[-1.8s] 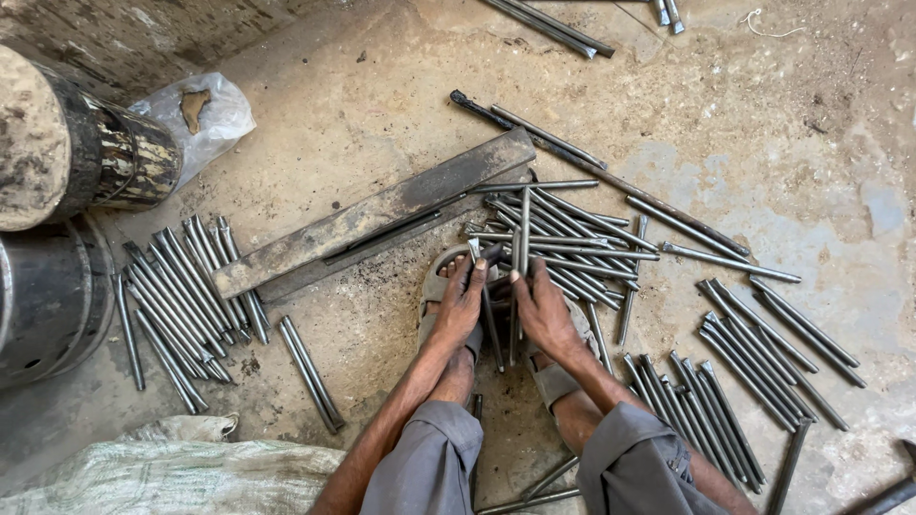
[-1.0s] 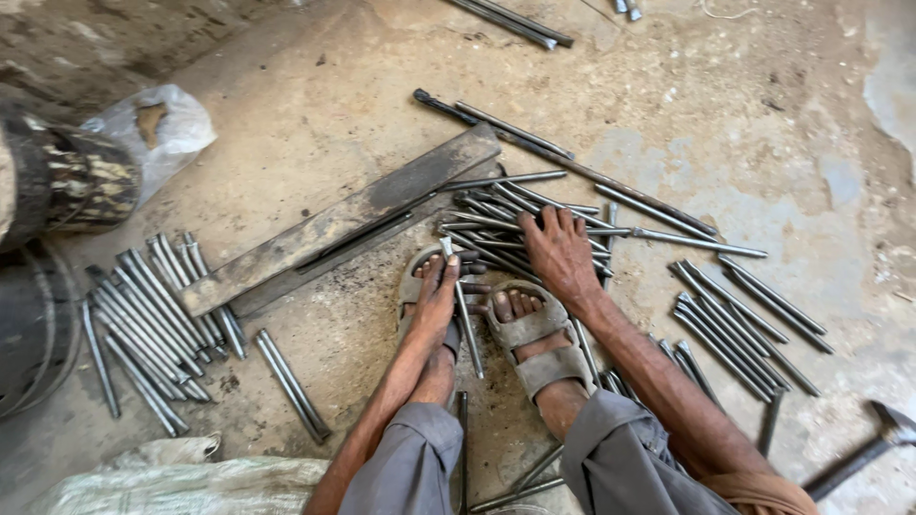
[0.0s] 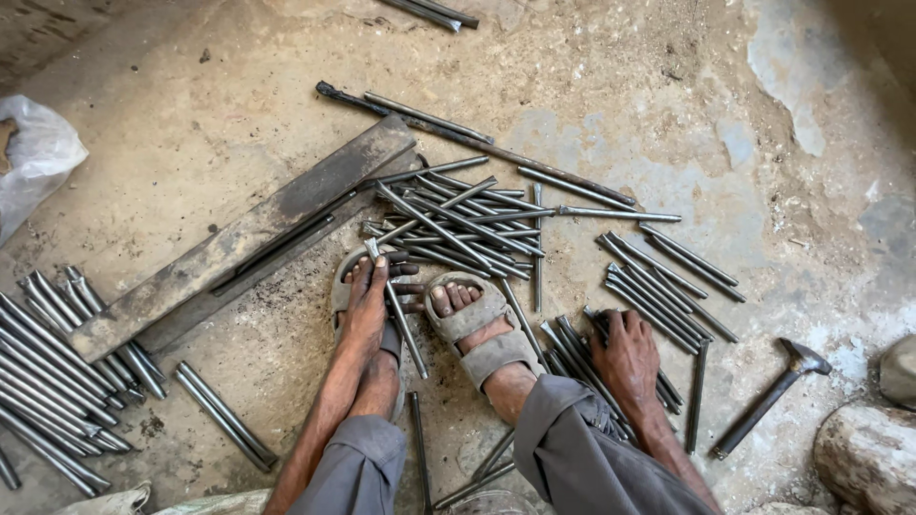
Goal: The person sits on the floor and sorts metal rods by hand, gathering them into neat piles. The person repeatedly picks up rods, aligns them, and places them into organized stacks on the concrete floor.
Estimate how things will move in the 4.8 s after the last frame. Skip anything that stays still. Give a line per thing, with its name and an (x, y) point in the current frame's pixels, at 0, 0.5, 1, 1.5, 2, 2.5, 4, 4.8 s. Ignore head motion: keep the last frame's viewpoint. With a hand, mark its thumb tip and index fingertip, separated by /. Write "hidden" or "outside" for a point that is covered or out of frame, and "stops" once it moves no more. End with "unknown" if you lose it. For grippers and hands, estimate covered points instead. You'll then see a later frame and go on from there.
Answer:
steel rod with flattened tip: (398, 308) (401, 308) (397, 307) (382, 311) (337, 267) (376, 227) (387, 226) (387, 226)
steel chisel rod: (618, 365) (597, 332) (440, 322) (392, 312) (339, 264) (411, 209) (386, 219) (386, 219)
left hand: (382, 261)/(401, 254) (385, 260)/(404, 253) (372, 270)/(367, 263) (353, 268)/(374, 258) (296, 219)/(344, 226) (431, 228)/(416, 213) (409, 280)/(408, 267) (409, 283)/(409, 271)
right hand: (593, 330)/(614, 316) (563, 285)/(570, 274) (399, 277)/(402, 255) (355, 280)/(376, 248) (489, 274)/(511, 259) (587, 344)/(613, 332) (574, 376)/(629, 328) (577, 387)/(613, 335)

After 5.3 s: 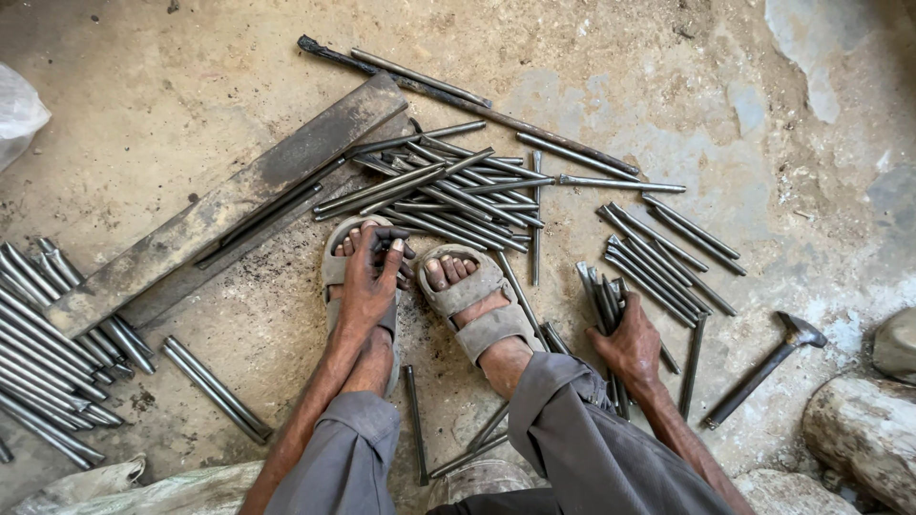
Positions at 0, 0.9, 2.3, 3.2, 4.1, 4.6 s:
bundle of steel rods: (613, 332) (678, 277) (651, 221) (443, 208) (365, 248) (371, 247)
left hand: (400, 248)/(402, 236) (395, 239)/(369, 218) (398, 240)/(392, 226) (400, 234)/(421, 192) (390, 229)/(395, 218) (392, 232)/(397, 228)
right hand: (591, 327)/(625, 302) (661, 262)/(717, 257) (616, 218)/(675, 200) (442, 212)/(456, 194) (405, 229)/(415, 212) (406, 231)/(422, 211)

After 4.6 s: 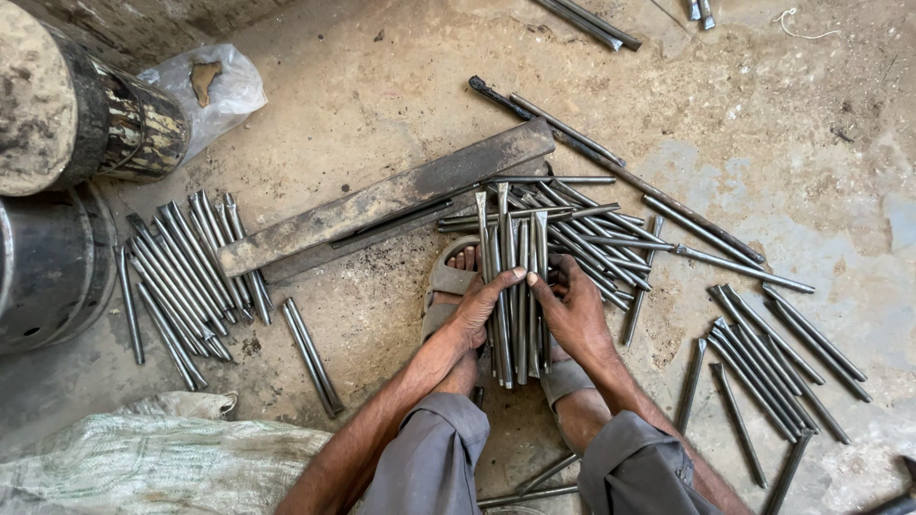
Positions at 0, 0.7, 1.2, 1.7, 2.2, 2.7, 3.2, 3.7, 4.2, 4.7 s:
pair of steel chisel rods: hidden hidden hidden hidden (544, 291) (561, 282) (571, 296) (555, 245) (552, 235) (565, 211)
right hand: (533, 278)/(547, 263) (531, 276)/(545, 261) (535, 280)/(542, 266) (535, 281)/(544, 268) (540, 278)/(541, 270) (564, 273)/(559, 265) (568, 281)/(573, 272) (552, 259)/(571, 239) (549, 249)/(563, 230) (552, 232)/(551, 214)

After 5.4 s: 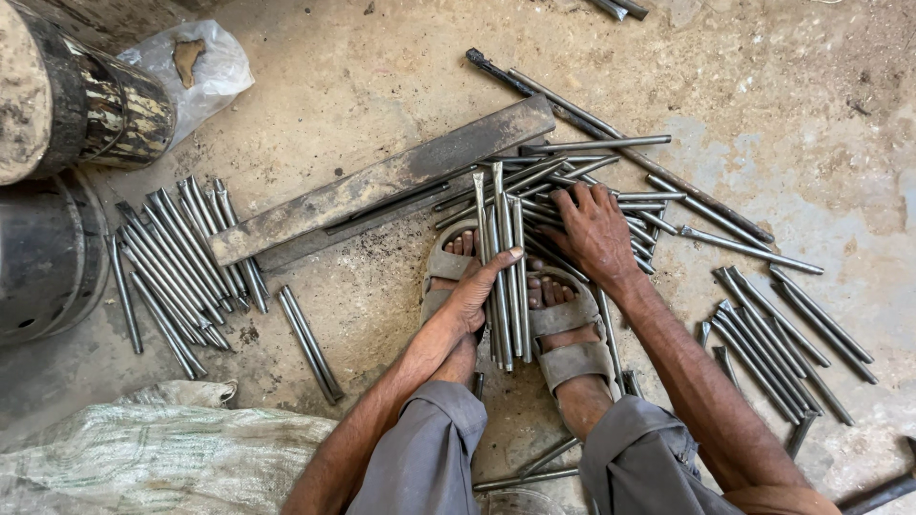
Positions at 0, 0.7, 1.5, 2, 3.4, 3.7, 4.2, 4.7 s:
bundle of steel rods: (505, 272) (507, 273) (516, 281) (520, 282) (507, 275) (505, 274) (516, 278) (527, 286)
left hand: (516, 253)/(520, 252) (520, 258)/(514, 252) (535, 278)/(528, 266) (540, 279)/(535, 268) (524, 264)/(514, 256) (521, 263)/(495, 251) (539, 278)/(537, 259) (547, 295)/(538, 262)
right hand: (549, 232)/(559, 195) (540, 249)/(548, 240) (539, 251)/(546, 246) (542, 257)/(548, 252) (564, 229)/(551, 200) (547, 243)/(548, 235) (536, 253)/(550, 245) (540, 261)/(574, 242)

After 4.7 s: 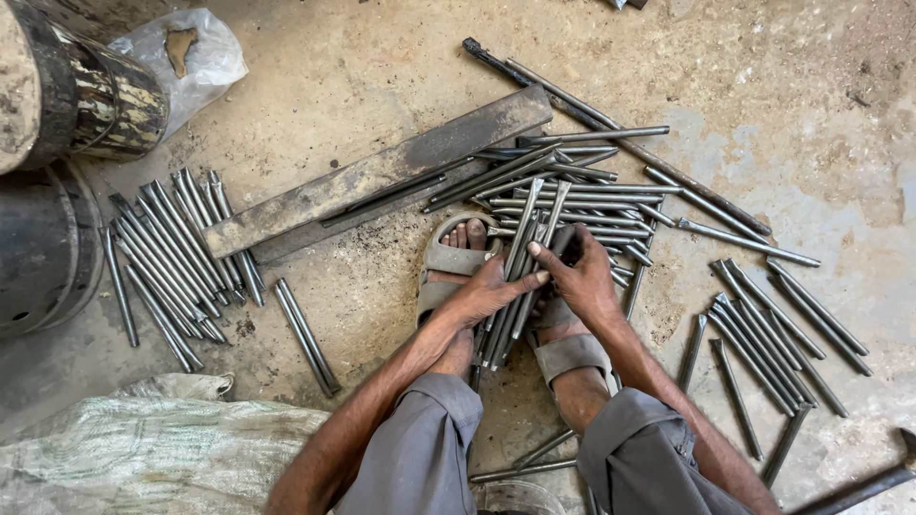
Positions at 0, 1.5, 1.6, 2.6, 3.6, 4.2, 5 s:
bundle of steel rods: (521, 275) (500, 264) stops
few dark steel rods: hidden hidden hidden hidden (533, 274) (564, 199) (565, 188)
left hand: (541, 283)/(533, 251) (523, 243)/(524, 254) (523, 247)/(524, 257) (524, 252)/(528, 254) (520, 254)/(496, 252) (516, 247)/(511, 246) (521, 249)/(524, 258)
right hand: (535, 249)/(569, 230) (574, 202)/(566, 169) (568, 198)/(565, 167) (537, 244)/(533, 242) (550, 234)/(571, 217) (559, 192)/(562, 184) (553, 219)/(541, 190)

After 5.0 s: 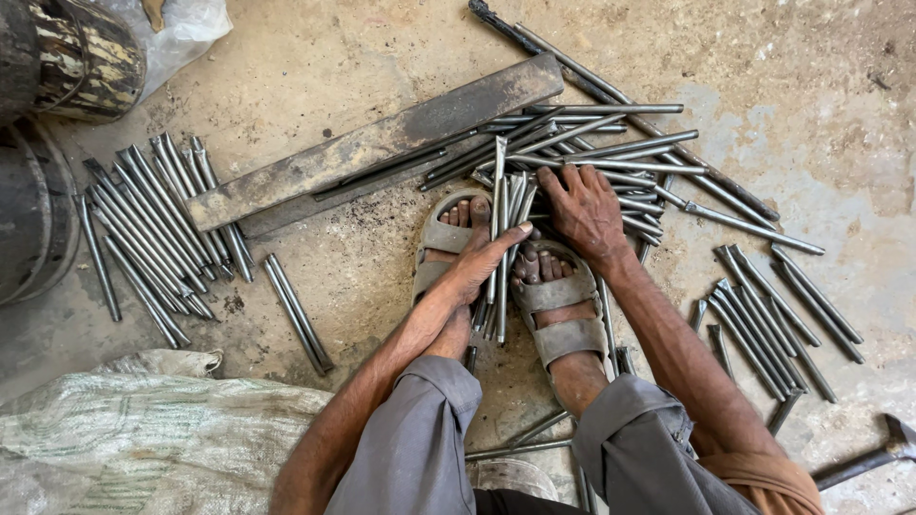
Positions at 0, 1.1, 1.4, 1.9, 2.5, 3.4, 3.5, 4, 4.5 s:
bundle of steel rods: (502, 246) (509, 246) (510, 248) (494, 241) (500, 240) (513, 248) (516, 243) (518, 242) (517, 224)
few dark steel rods: hidden hidden (526, 248) (562, 219) (594, 159) hidden hidden hidden hidden
dark steel rod: hidden hidden hidden hidden hidden hidden hidden (522, 261) (547, 240)
left hand: (525, 229)/(527, 238) (530, 241)/(534, 241) (531, 247)/(530, 236) (515, 228)/(521, 233) (515, 215)/(526, 232) (524, 243)/(526, 225) (525, 240)/(524, 217) (523, 239)/(526, 221) (522, 233)/(515, 220)
right hand: (558, 198)/(548, 167) (534, 218)/(538, 215) (539, 214)/(556, 198) (604, 184)/(586, 182) (548, 189)/(552, 165) (525, 217)/(548, 207) (529, 219)/(549, 210) (534, 216)/(559, 204) (578, 204)/(573, 202)

